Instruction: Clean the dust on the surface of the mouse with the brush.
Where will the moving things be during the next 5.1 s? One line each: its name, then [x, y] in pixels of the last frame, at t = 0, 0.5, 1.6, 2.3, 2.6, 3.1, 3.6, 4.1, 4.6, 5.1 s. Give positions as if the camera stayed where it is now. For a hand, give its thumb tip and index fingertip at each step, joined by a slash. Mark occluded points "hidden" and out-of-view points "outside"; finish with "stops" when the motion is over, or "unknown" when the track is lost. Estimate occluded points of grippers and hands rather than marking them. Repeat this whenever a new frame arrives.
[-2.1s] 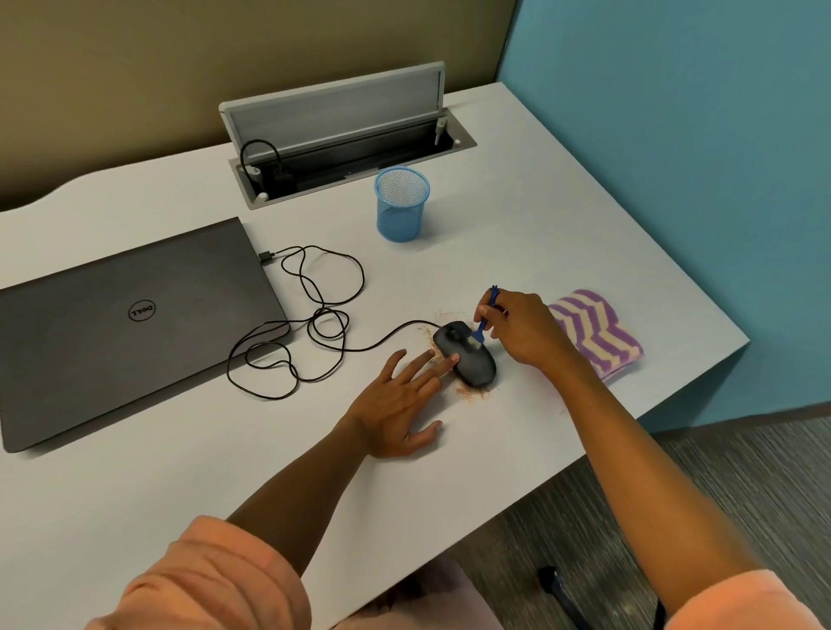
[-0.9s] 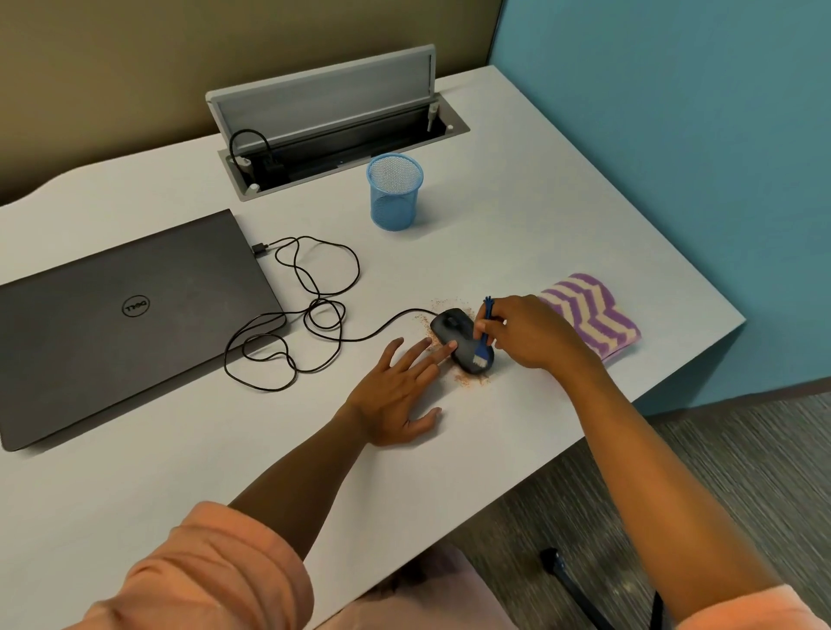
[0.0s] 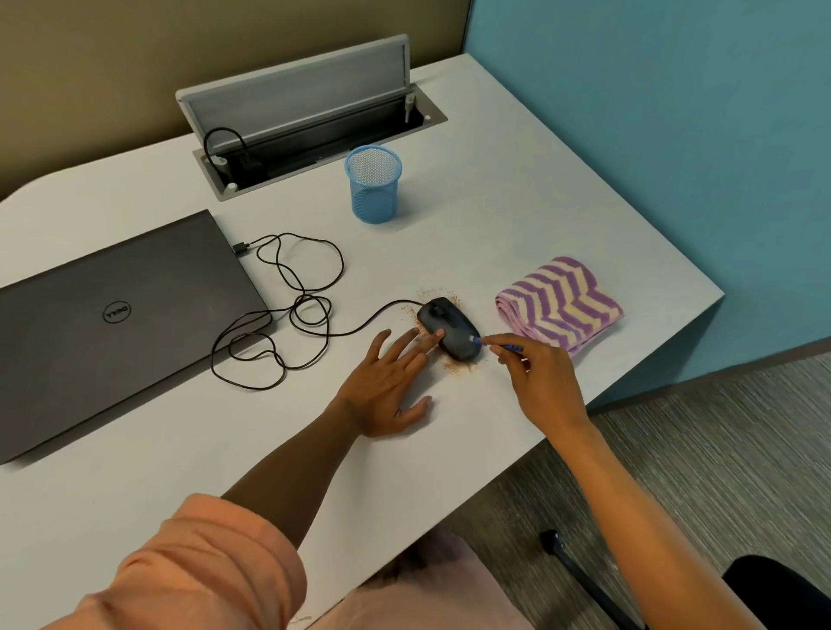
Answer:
small blue brush: [497, 344] [497, 357] [482, 319] [461, 313] [467, 322] [453, 312] [457, 294] [442, 276] [439, 269] [442, 278]
left hand: [432, 396]/[432, 351] [432, 396]/[432, 354] [432, 396]/[429, 356] [426, 388]/[408, 351] [426, 389]/[410, 347] [427, 389]/[411, 350] [432, 397]/[424, 357] [437, 400]/[441, 348] stops
right hand: [500, 345]/[485, 339] [503, 349]/[493, 347] [485, 315]/[477, 315] [456, 316]/[449, 313] [469, 325]/[458, 319] [448, 315]/[436, 310] [457, 290]/[450, 291] [445, 264]/[445, 266] [438, 254]/[442, 261] [439, 263]/[440, 267]

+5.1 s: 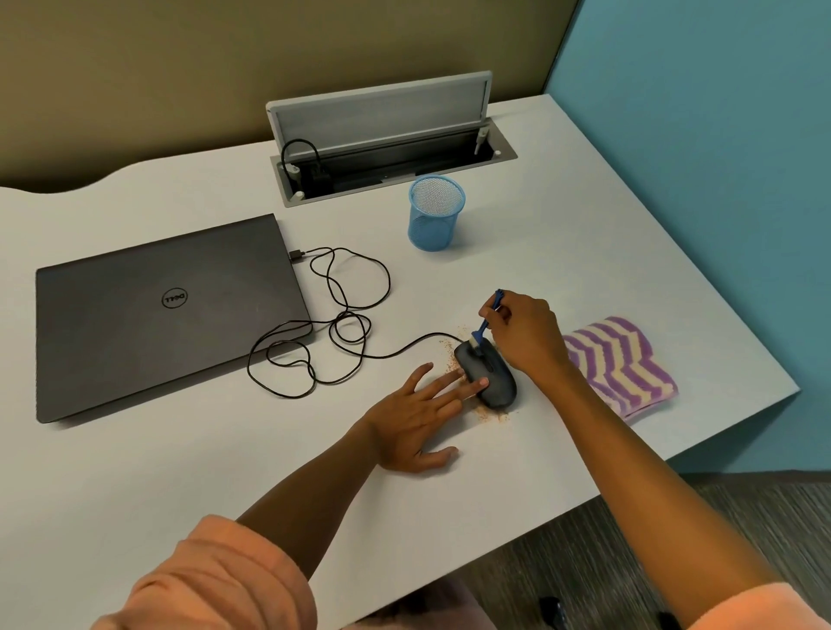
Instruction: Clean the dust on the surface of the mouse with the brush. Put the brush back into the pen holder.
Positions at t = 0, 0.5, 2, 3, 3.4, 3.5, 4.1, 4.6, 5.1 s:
small blue brush: [487, 320] [513, 335] [490, 328] [533, 387] [534, 331] [527, 301] [486, 198] [450, 169] [425, 201]
left hand: [460, 444]/[474, 387] [459, 444]/[474, 388] [461, 446]/[473, 387] [456, 441]/[452, 394] [455, 436]/[451, 389] [454, 435]/[449, 389] [442, 335]/[424, 293] [443, 323]/[418, 287] [443, 319]/[418, 288]
right hand: [487, 304]/[487, 307] [511, 316]/[514, 323] [493, 321]/[488, 319] [538, 379]/[525, 375] [546, 329]/[536, 328] [535, 308]/[527, 308] [481, 208]/[472, 208] [447, 178]/[453, 170] [433, 191]/[442, 186]

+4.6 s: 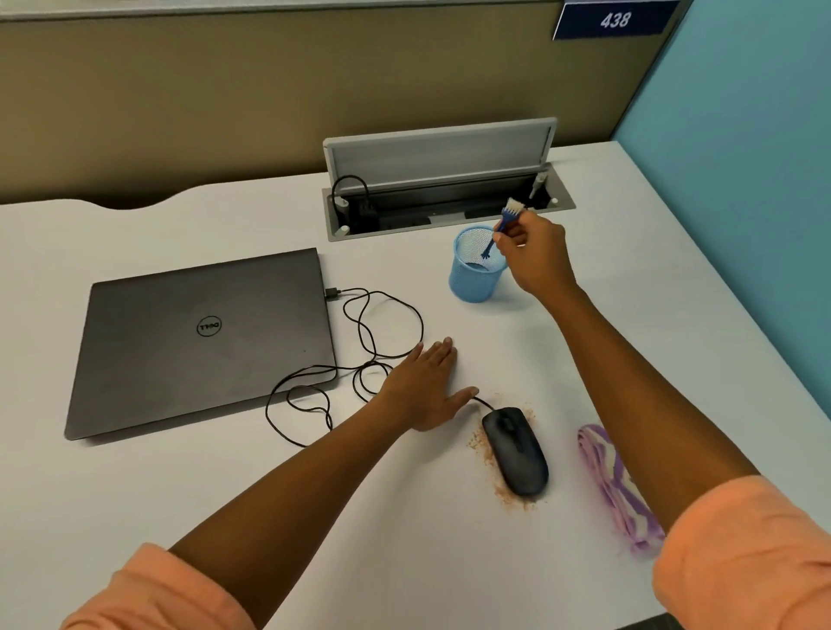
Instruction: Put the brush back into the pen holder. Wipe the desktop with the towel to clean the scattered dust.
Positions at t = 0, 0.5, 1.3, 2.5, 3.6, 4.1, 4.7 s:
small blue brush: [500, 230] [469, 258] stops
black wired mouse: [515, 451] [515, 451] [515, 451] [521, 459] [487, 344] [453, 347] [442, 375]
purple and white striped towel: [626, 488] [626, 488] [626, 488] [683, 496] [558, 384] [610, 399] [489, 421]
left hand: [473, 387]/[452, 341] [474, 383]/[452, 342] [475, 393]/[462, 347] [499, 440]/[538, 433] [455, 360]/[501, 328] [426, 369]/[468, 328] [418, 390]/[455, 352]
right hand: [495, 233]/[503, 224] [480, 243]/[490, 237] [597, 407]/[590, 399] [584, 471]/[669, 444] [520, 385]/[523, 356] [598, 372]/[591, 356] [450, 419]/[457, 380]

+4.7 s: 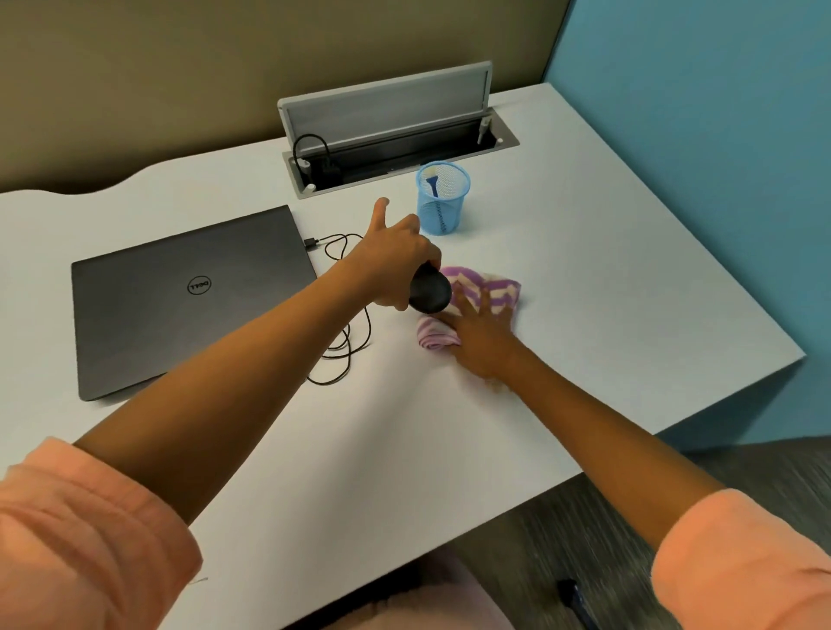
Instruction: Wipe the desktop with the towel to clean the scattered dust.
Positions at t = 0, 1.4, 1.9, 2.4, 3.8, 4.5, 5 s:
black wired mouse: [425, 284] [446, 321] [418, 295] [438, 312] [491, 355] [480, 348] [480, 348]
purple and white striped towel: [470, 307] [584, 328] [524, 411] [589, 334] [642, 321] [599, 301] [592, 306]
left hand: [406, 301]/[433, 265] [424, 327]/[450, 300] [399, 307]/[418, 277] [417, 322]/[442, 293] [470, 350]/[500, 337] [463, 363]/[476, 307] [401, 369]/[387, 314]
right hand: [437, 332]/[437, 300] [563, 351]/[558, 304] [495, 440]/[498, 395] [553, 341]/[559, 325] [622, 330]/[630, 295] [546, 299]/[573, 282] [550, 295]/[589, 280]

